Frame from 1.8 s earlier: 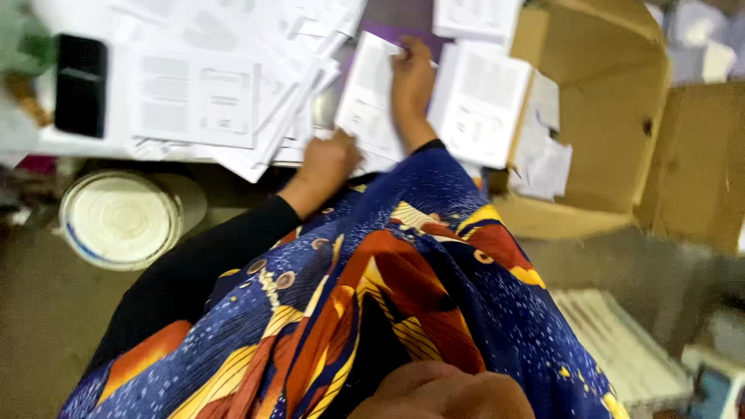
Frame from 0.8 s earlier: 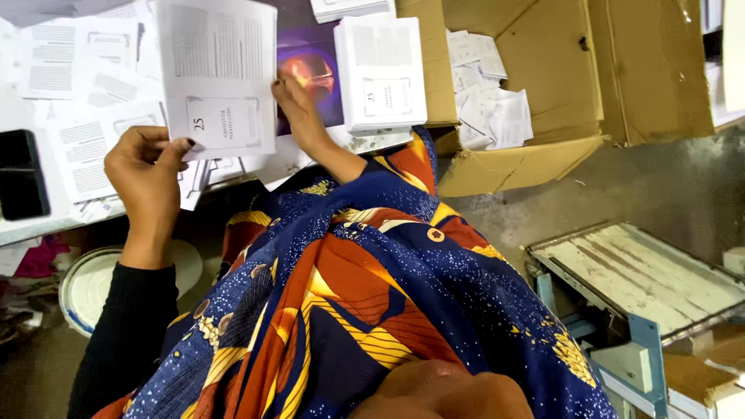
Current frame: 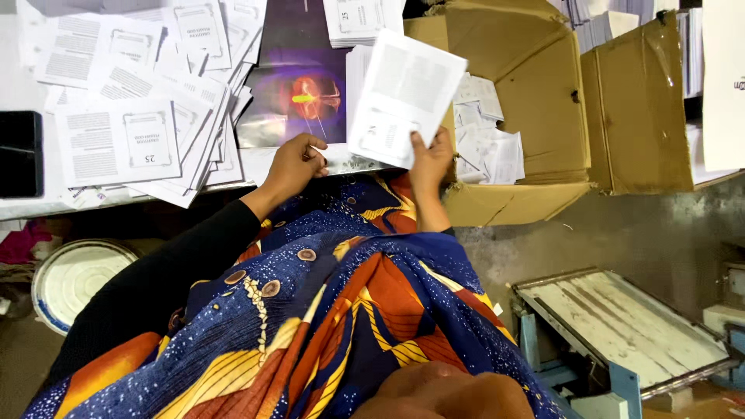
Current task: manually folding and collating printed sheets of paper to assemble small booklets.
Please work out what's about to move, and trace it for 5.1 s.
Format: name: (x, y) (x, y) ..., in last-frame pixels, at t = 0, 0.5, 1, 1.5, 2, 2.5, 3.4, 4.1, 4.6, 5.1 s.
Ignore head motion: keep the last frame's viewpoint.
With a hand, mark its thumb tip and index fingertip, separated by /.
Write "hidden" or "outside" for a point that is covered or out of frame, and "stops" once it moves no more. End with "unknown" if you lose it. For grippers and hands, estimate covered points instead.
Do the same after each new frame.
stack of folded printed sheets: (357, 84) (357, 84) (404, 92) (405, 113) (395, 79) (371, 94) (363, 88) (338, 117) (340, 110) (354, 101)
left hand: (321, 162)/(326, 148) (345, 128)/(340, 118) (382, 111)/(349, 112) (364, 120)/(341, 126) (354, 111)/(343, 75) (351, 113)/(318, 75) (344, 122)/(338, 112) (325, 142)/(313, 116) (331, 135)/(314, 102) (316, 120)/(304, 93)
right hand: (411, 133)/(424, 124) (415, 107)/(429, 95) (406, 106)/(408, 116) (402, 128)/(415, 127) (373, 130)/(397, 100) (362, 126)/(384, 102) (368, 126)/(390, 113) (366, 117)/(350, 98) (371, 109)/(363, 95) (371, 127)/(387, 104)

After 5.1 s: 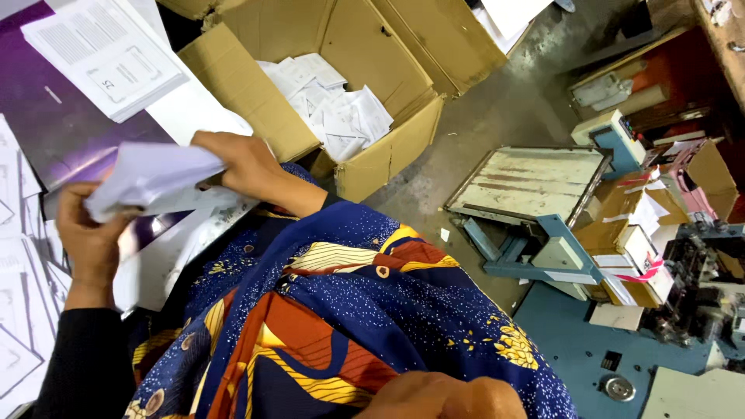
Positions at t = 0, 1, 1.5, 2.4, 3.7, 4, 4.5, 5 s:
stack of folded printed sheets: (154, 178) (196, 151) (199, 148) (180, 164) (210, 151) (199, 150) stops
left hand: (140, 210)/(104, 194) (189, 190)/(123, 162) (197, 195)/(142, 168) (210, 233)/(203, 217) (240, 251)/(232, 214) (233, 240)/(228, 202) (225, 231)/(231, 199) (224, 231)/(229, 198)
right hand: (199, 184)/(197, 156) (197, 187)/(203, 157) (203, 188)/(211, 155) (213, 205)/(228, 162) (147, 191)/(119, 179) (200, 187)/(190, 178) (199, 195)/(191, 185) (194, 191)/(188, 182)

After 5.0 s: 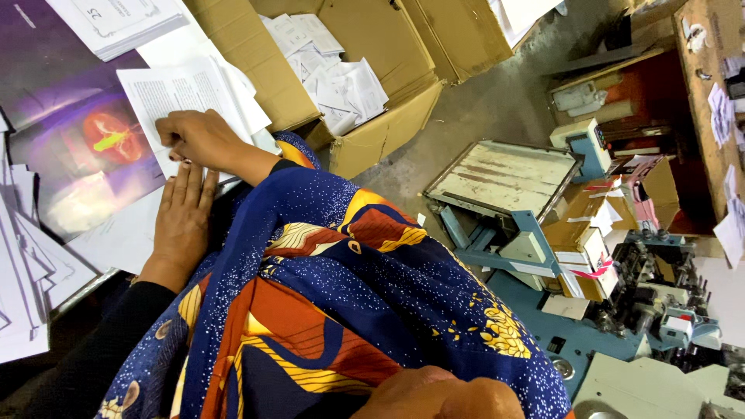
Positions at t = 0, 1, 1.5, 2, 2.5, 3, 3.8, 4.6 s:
stack of folded printed sheets: (180, 107) (188, 107) (177, 104) (177, 105) (189, 109) (188, 108) (179, 137) (202, 132)
left hand: (207, 204)/(216, 169) (207, 203)/(202, 167) (208, 202)/(202, 166) (206, 201)/(202, 165) (206, 206)/(215, 170) (201, 215)/(210, 176) (123, 139)/(133, 116) (153, 141)/(150, 104)
right hand: (173, 156)/(167, 145) (148, 96)/(134, 91) (118, 79)/(114, 73) (109, 76)/(105, 68) (147, 120)/(135, 105) (171, 152)/(160, 152) (165, 179)/(150, 175) (191, 192)/(167, 194)

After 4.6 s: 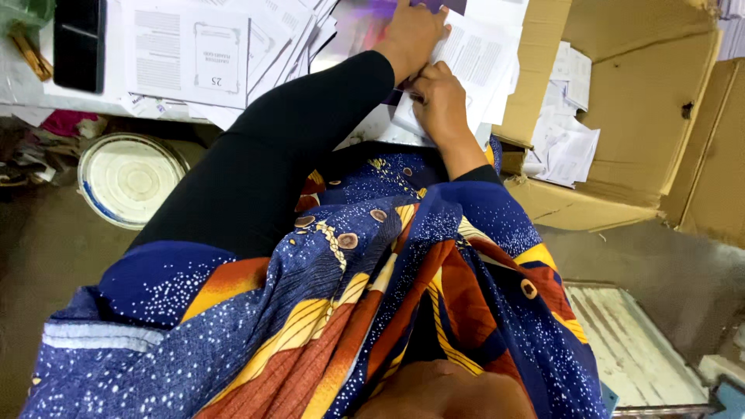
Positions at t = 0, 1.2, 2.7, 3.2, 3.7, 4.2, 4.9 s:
stack of folded printed sheets: (463, 68) (459, 71) (461, 62) (448, 69) (450, 77) (437, 123) (472, 79)
left hand: (425, 47)/(448, 20) (424, 66)/(427, 70) (395, 134)/(413, 115) (387, 105)/(396, 78) (416, 99)/(409, 75) (418, 124)/(398, 111) (461, 103)/(455, 43)
right hand: (419, 101)/(406, 90) (457, 97)/(468, 82) outside (451, 42)/(471, 24) (453, 116)/(469, 110) (453, 152)/(455, 144) (468, 113)/(511, 86)

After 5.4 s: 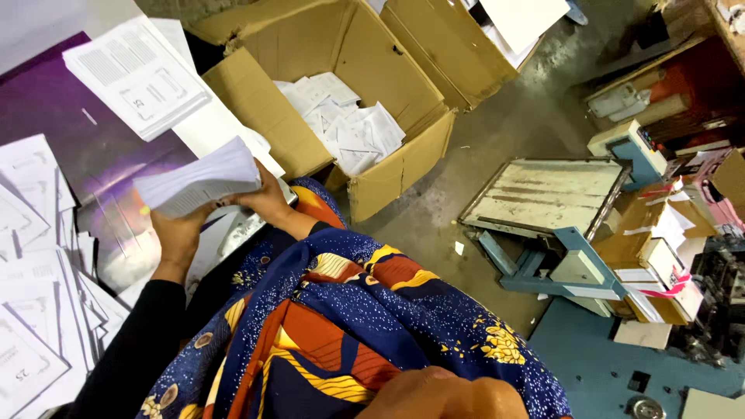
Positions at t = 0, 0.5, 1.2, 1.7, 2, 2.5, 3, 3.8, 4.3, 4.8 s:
stack of folded printed sheets: (198, 180) (194, 175) (162, 159) (78, 41) (101, 60) (44, 103) stops
small bunch of printed sheets: (21, 358) (21, 358) (21, 358) (21, 358) (21, 358) (21, 358) (21, 358) outside outside outside
left hand: (225, 205)/(189, 181) (214, 202)/(200, 193) (204, 202)/(175, 190) (113, 75)/(98, 76) (139, 101)/(118, 107) (130, 154)/(122, 149) (89, 277)/(68, 261) outside outside outside
right hand: (224, 203)/(235, 162) (242, 200)/(238, 177) (227, 181)/(238, 156) (129, 49)/(140, 32) (154, 74)/(167, 58) (176, 75)/(195, 46) (124, 248)/(97, 230) (48, 279)/(11, 273) (10, 382)/outside (22, 316)/(5, 301)

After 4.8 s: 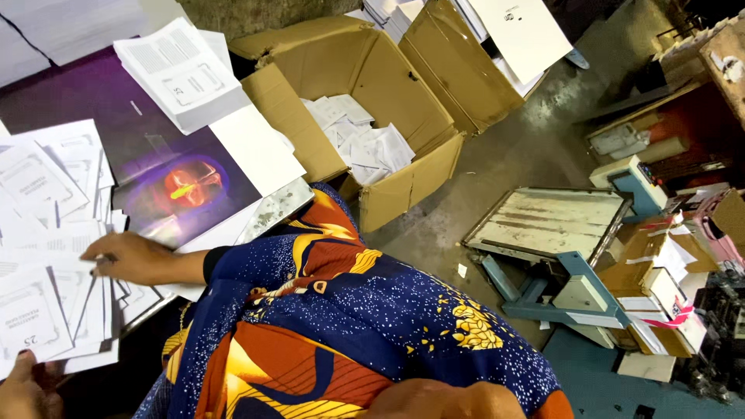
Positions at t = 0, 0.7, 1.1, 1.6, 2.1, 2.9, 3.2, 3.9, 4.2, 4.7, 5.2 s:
small bunch of printed sheets: (23, 317) outside outside outside (107, 247) (109, 231) (48, 271) (55, 276) stops
left hand: (24, 343)/(23, 349) (17, 366)/outside outside outside (87, 294)/(87, 281) (90, 272)/(78, 260) (19, 316)/outside (226, 239)/(218, 210) (226, 236)/(217, 206) (243, 238)/(252, 214) (246, 240)/(252, 214)
right hand: (95, 270)/(82, 257) (101, 276)/(106, 267) (101, 272)/(99, 264) (120, 265)/(112, 253) (194, 231)/(189, 228) (243, 185)/(235, 183) (253, 192)/(249, 176) (253, 181)/(250, 180) (240, 164)/(250, 180) (240, 199)/(234, 166) (240, 200)/(233, 167)

